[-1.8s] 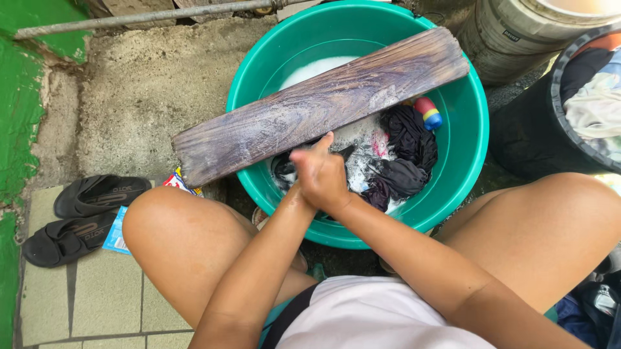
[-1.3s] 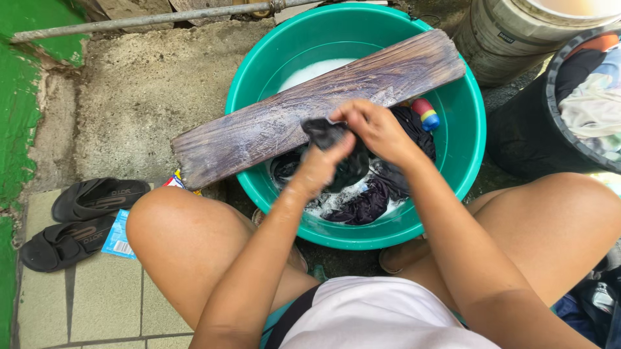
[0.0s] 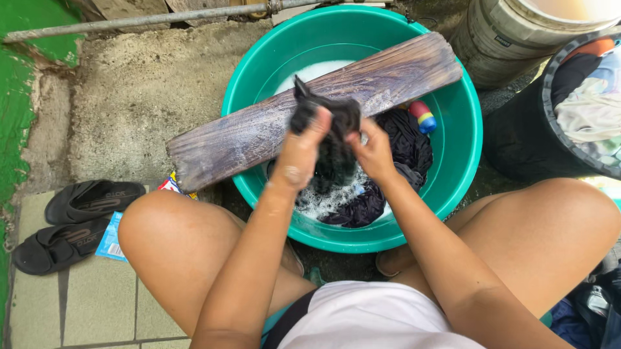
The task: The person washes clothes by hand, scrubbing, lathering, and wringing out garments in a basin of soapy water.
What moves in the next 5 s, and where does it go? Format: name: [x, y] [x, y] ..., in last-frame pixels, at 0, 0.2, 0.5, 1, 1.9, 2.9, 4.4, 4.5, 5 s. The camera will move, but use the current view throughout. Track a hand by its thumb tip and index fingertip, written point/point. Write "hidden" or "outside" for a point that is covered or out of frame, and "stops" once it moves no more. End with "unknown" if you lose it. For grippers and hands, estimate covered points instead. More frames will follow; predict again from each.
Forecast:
wet black garment: [330, 136] [304, 136] [337, 179] [388, 133] [362, 139] [369, 151] [329, 131] [324, 121] [332, 168]
left hand: [325, 117]/[334, 120] [303, 105]/[316, 108] [330, 149]/[339, 157] [416, 108]/[411, 118] [353, 125]/[368, 130] [326, 156]/[335, 147] [289, 102]/[307, 88] [264, 89]/[302, 78] [317, 126]/[336, 132]
right hand: [355, 130]/[344, 123] [326, 149]/[327, 132] [331, 141]/[337, 156] [371, 142]/[357, 147] [342, 153]/[338, 154] [362, 155]/[387, 123] [390, 109]/[383, 99] [387, 125]/[385, 89] [316, 109]/[323, 121]

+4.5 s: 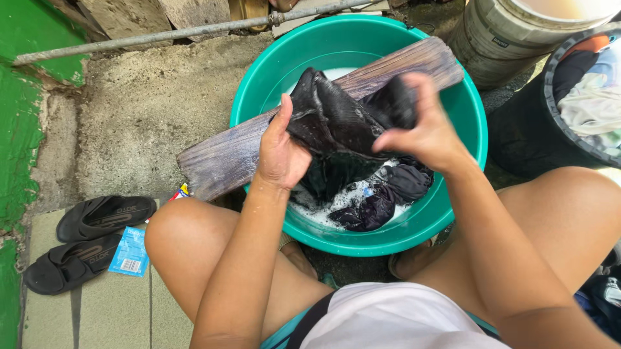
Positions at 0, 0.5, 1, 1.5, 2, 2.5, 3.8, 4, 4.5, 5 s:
wet black garment: [340, 126] [343, 172] [326, 127] [334, 158] [349, 148] [348, 168] [354, 168] [339, 171] [317, 124] [339, 123]
left hand: [281, 97]/[316, 85] [325, 131]/[343, 137] [296, 95]/[314, 92] [335, 132]/[349, 138] [369, 152]/[365, 147] [337, 133]/[355, 137] [343, 138]/[352, 141] [341, 133]/[353, 134] [253, 87]/[331, 77] [267, 96]/[320, 92]
right hand: [403, 127]/[398, 92] [326, 115]/[333, 127] [352, 166]/[351, 139] [327, 124]/[338, 133] [342, 136]/[354, 121] [328, 150]/[330, 152] [338, 134]/[343, 135] [350, 141]/[353, 144] [363, 139]/[364, 152] [399, 122]/[392, 102]

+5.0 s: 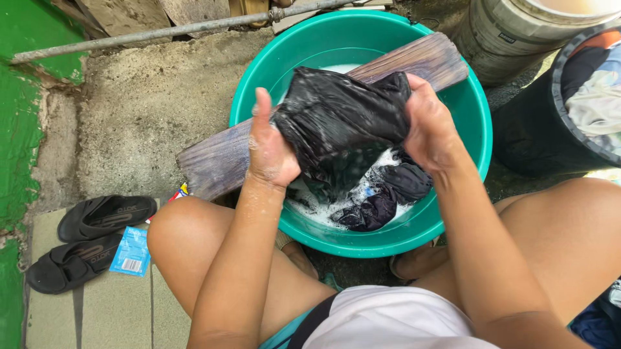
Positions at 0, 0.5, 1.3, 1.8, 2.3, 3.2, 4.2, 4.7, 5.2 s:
wet black garment: [340, 121] [339, 167] [343, 114] [351, 162] [430, 99] [344, 153] [363, 152] [346, 182] [356, 151]
left hand: [266, 96]/[321, 90] [329, 125]/[348, 122] [312, 96]/[344, 87] [353, 129]/[364, 130] [470, 53]/[477, 58] [337, 118]/[338, 117] [351, 135]/[342, 147] [339, 129]/[352, 142] [347, 112]/[336, 135]
right hand: [401, 120]/[395, 98] [310, 127]/[320, 131] [374, 106]/[370, 98] [352, 127]/[351, 145] [362, 123]/[355, 131] [377, 146]/[375, 140] [393, 126]/[389, 118] [327, 122]/[336, 141] [373, 121]/[375, 114]

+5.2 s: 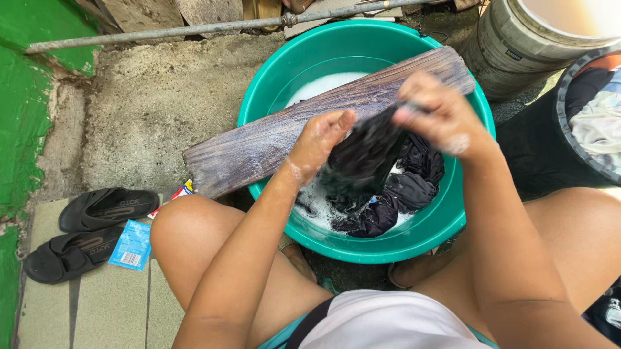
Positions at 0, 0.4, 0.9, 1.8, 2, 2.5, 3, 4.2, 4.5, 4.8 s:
wet black garment: [364, 155] [388, 131] [382, 140] [384, 176] [396, 184] [373, 187] [455, 127] [371, 173] [374, 164] [388, 180]
left hand: [358, 116]/[344, 138] [365, 130]/[378, 137] [347, 117]/[359, 113] [378, 187]/[385, 173] [380, 200]/[392, 163] [383, 174]/[395, 149] [375, 178]/[368, 184] [372, 165]/[389, 141] [352, 141]/[358, 135] [365, 153]/[350, 162]
right hand: [384, 126]/[386, 120] [423, 66]/[418, 76] [405, 128]/[395, 120] [403, 93]/[409, 131] [399, 106]/[405, 142] [385, 145]/[395, 155] [526, 90]/[483, 84] [394, 144]/[378, 126] [423, 162]/[403, 132] [436, 140]/[407, 120]

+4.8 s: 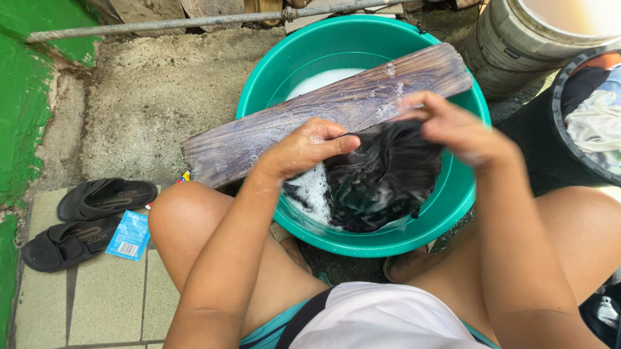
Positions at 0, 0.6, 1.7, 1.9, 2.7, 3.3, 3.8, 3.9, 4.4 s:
wet black garment: [383, 173] [355, 172] [348, 141] [332, 124] [361, 149] [339, 149] [365, 165] [353, 144] [337, 126]
left hand: [361, 145]/[346, 155] [351, 127]/[372, 140] [334, 97]/[352, 101] [292, 80]/[327, 86] [348, 121]/[363, 122] [323, 110]/[343, 114] [354, 125]/[363, 134] [321, 104]/[347, 111] [282, 76]/[343, 74]
right hand: [432, 133]/[403, 113] [361, 102]/[360, 126] [367, 126]/[359, 112] [351, 163]/[349, 146] [411, 120]/[404, 143] [341, 152]/[342, 137] [386, 122]/[388, 146] [401, 108]/[404, 135] [373, 130]/[373, 120]

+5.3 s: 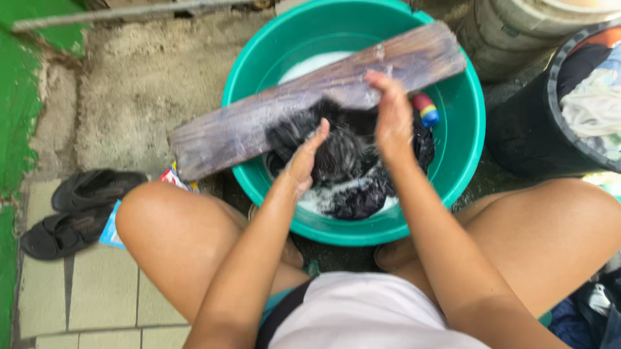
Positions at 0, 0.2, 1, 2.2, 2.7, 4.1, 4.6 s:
wet black garment: [325, 145] [320, 106] [315, 163] [358, 148] [331, 167] [349, 141] [349, 148]
left hand: [311, 106]/[328, 109] [274, 72]/[320, 78] [319, 122]/[342, 127] [308, 154]/[319, 158] [321, 183]/[301, 159] [338, 111]/[342, 103] [363, 116]/[376, 119]
right hand: [385, 104]/[373, 98] [346, 148]/[349, 137] [302, 168]/[303, 158] [373, 83]/[378, 98] [337, 177]/[348, 173] [402, 117]/[358, 124] [340, 142]/[351, 132]

